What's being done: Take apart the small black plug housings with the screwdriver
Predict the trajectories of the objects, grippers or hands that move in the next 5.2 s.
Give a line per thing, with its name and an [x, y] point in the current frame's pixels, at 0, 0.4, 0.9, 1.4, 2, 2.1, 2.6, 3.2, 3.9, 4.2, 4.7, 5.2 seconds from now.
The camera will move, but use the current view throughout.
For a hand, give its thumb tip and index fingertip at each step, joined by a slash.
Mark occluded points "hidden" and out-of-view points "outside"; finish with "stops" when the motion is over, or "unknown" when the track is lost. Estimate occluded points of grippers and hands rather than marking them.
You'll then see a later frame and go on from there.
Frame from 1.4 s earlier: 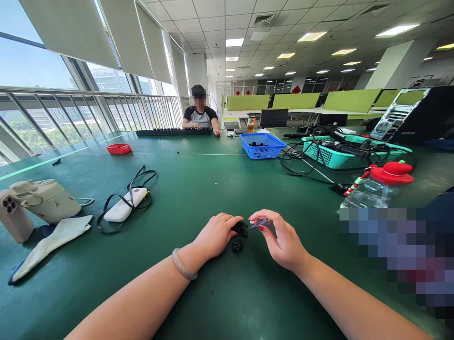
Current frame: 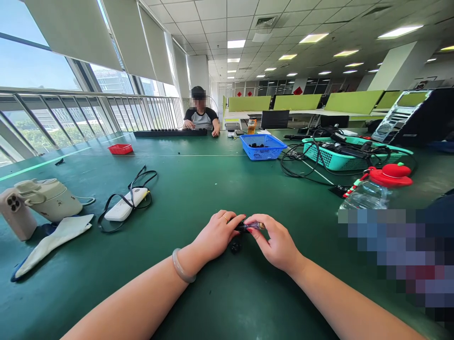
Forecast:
clear-handled screwdriver: [252, 226] [270, 209] [267, 211] [265, 214] [264, 217] stops
black square plug housing frame: [240, 227] [224, 214] hidden hidden [102, 248] [99, 251] [88, 255] stops
black round plug socket body: [241, 228] [233, 225] [236, 228] [181, 234] [114, 241] [112, 241] stops
black plug insert with metal terminals: [235, 246] [235, 246] hidden hidden hidden hidden [81, 246] [89, 228] hidden hidden hidden hidden
left hand: [238, 230]/[246, 218] [220, 220]/[231, 206] [244, 242]/[243, 217] [226, 251]/[233, 240] [107, 247]/[109, 230] [102, 251]/[106, 234] [93, 238]/[98, 233] [100, 226]/[100, 219] [110, 232]/[117, 227] [106, 236]/[114, 231] [109, 238]/[117, 232] [104, 241]/[117, 229]
right hand: [251, 227]/[246, 224] [277, 203]/[280, 200] [274, 200]/[276, 199] [270, 203]/[271, 201] [269, 204]/[270, 201] [269, 204]/[271, 201] [269, 205]/[270, 201] [268, 206]/[270, 202] stops

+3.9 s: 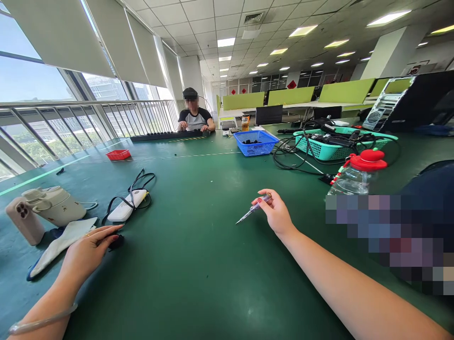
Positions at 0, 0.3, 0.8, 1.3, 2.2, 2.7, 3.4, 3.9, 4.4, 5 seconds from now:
black square plug housing frame: [96, 252] [96, 252] [96, 252] [96, 252] [96, 252] [100, 248] [119, 237] [116, 242] [119, 246] [120, 242]
left hand: [114, 232]/[121, 227] [112, 236]/[119, 231] [114, 237]/[121, 232] [110, 240]/[121, 230] [98, 234]/[104, 229] [105, 242]/[103, 241] [118, 241]/[129, 227] [122, 242]/[127, 229] [127, 245]/[131, 236] [123, 241]/[125, 233]

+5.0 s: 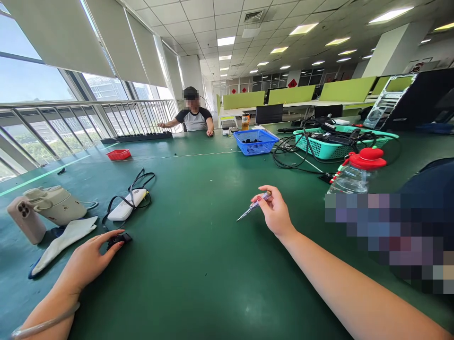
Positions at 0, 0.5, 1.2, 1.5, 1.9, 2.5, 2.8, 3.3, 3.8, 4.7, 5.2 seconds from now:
black square plug housing frame: [119, 241] [209, 224] [231, 224] stops
black round plug socket body: [122, 240] [212, 225] [232, 223] [233, 223] [233, 223] stops
black plug insert with metal terminals: [121, 237] [210, 221] [233, 220] stops
left hand: [122, 241]/[124, 232] [210, 226]/[219, 210] [233, 227]/[233, 218] stops
right hand: [257, 196]/[259, 191] [247, 209]/[238, 199] [253, 206]/[255, 194] [252, 204]/[253, 192] [255, 194]/[259, 188] [254, 194]/[258, 192] [254, 195]/[259, 190] [252, 196]/[256, 191] [252, 196]/[256, 193] stops

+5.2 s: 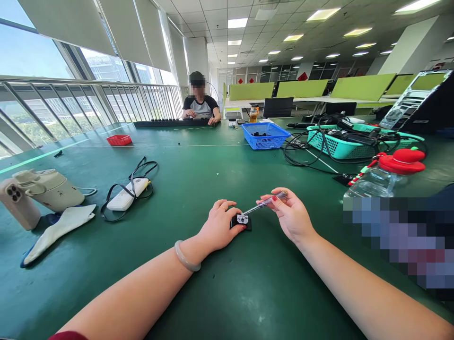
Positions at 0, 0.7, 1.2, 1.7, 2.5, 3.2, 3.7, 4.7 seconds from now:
clear-handled screwdriver: [265, 203] [266, 212] [268, 215] [259, 215] [251, 218] [256, 215] [284, 200] [275, 209]
black square plug housing frame: [241, 224] [240, 221] [240, 223] [241, 221] [237, 221] [239, 220] [229, 204] hidden
black plug insert with metal terminals: [243, 219] [268, 219] [268, 219] [268, 219] [268, 219] [268, 219] [268, 219] [260, 219]
left hand: [243, 225]/[242, 216] [240, 224]/[241, 214] [242, 228]/[241, 216] [241, 229]/[240, 216] [242, 228]/[238, 219] [243, 229]/[242, 216] [226, 207]/[231, 196] [252, 234]/[249, 217]
right hand: [271, 195]/[273, 193] [269, 192]/[271, 192] [267, 215]/[266, 203] [256, 216]/[250, 206] [248, 220]/[246, 218] [252, 214]/[249, 211] [284, 197]/[290, 189] [271, 204]/[270, 195]

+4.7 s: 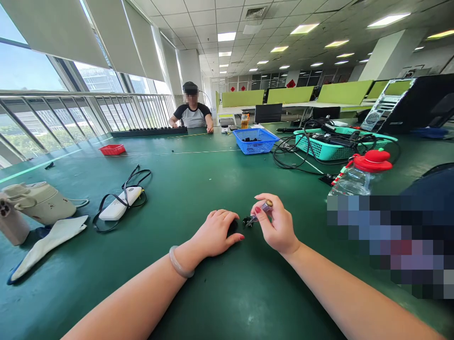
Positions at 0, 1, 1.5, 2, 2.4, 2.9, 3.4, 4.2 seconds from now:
clear-handled screwdriver: [260, 212] [270, 203] [262, 207] [256, 209] stops
black round plug socket body: [233, 227] [228, 236] [117, 245] [96, 251] stops
black plug insert with metal terminals: [248, 222] [234, 236] [125, 239] [93, 233] [90, 237] [89, 238] [93, 240] hidden
left hand: [243, 238]/[240, 221] [232, 241]/[233, 234] [120, 242]/[124, 237] [90, 236]/[96, 222] [85, 241]/[96, 228] [83, 241]/[94, 227] [85, 243]/[100, 234] [87, 249]/[104, 230]
right hand: [257, 207]/[255, 199] [272, 191]/[274, 188] [264, 192]/[266, 191] [258, 194]/[261, 195] stops

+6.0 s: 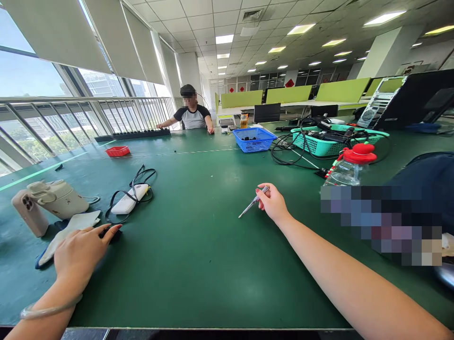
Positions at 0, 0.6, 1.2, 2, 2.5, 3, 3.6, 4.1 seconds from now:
black square plug housing frame: hidden hidden [98, 242] [110, 233] [112, 237] [114, 234] [113, 240] [184, 219]
black round plug socket body: [115, 235] [115, 235] [115, 235] [114, 238] [115, 236] [116, 233] [120, 236] [188, 217]
black plug insert with metal terminals: hidden hidden [110, 236] hidden hidden [117, 231] [122, 234] [186, 217]
left hand: [116, 228]/[107, 227] [116, 231]/[107, 236] [96, 239]/[94, 239] [104, 239]/[115, 226] [113, 238]/[118, 227] [111, 236]/[116, 226] [118, 240]/[118, 229] [190, 224]/[189, 214]
right hand: [254, 188]/[257, 188] [254, 188]/[257, 189] [253, 188]/[257, 189] [253, 188]/[256, 189] [253, 188]/[256, 189] [252, 188]/[256, 189] [252, 188]/[256, 189] [248, 198]/[246, 186]

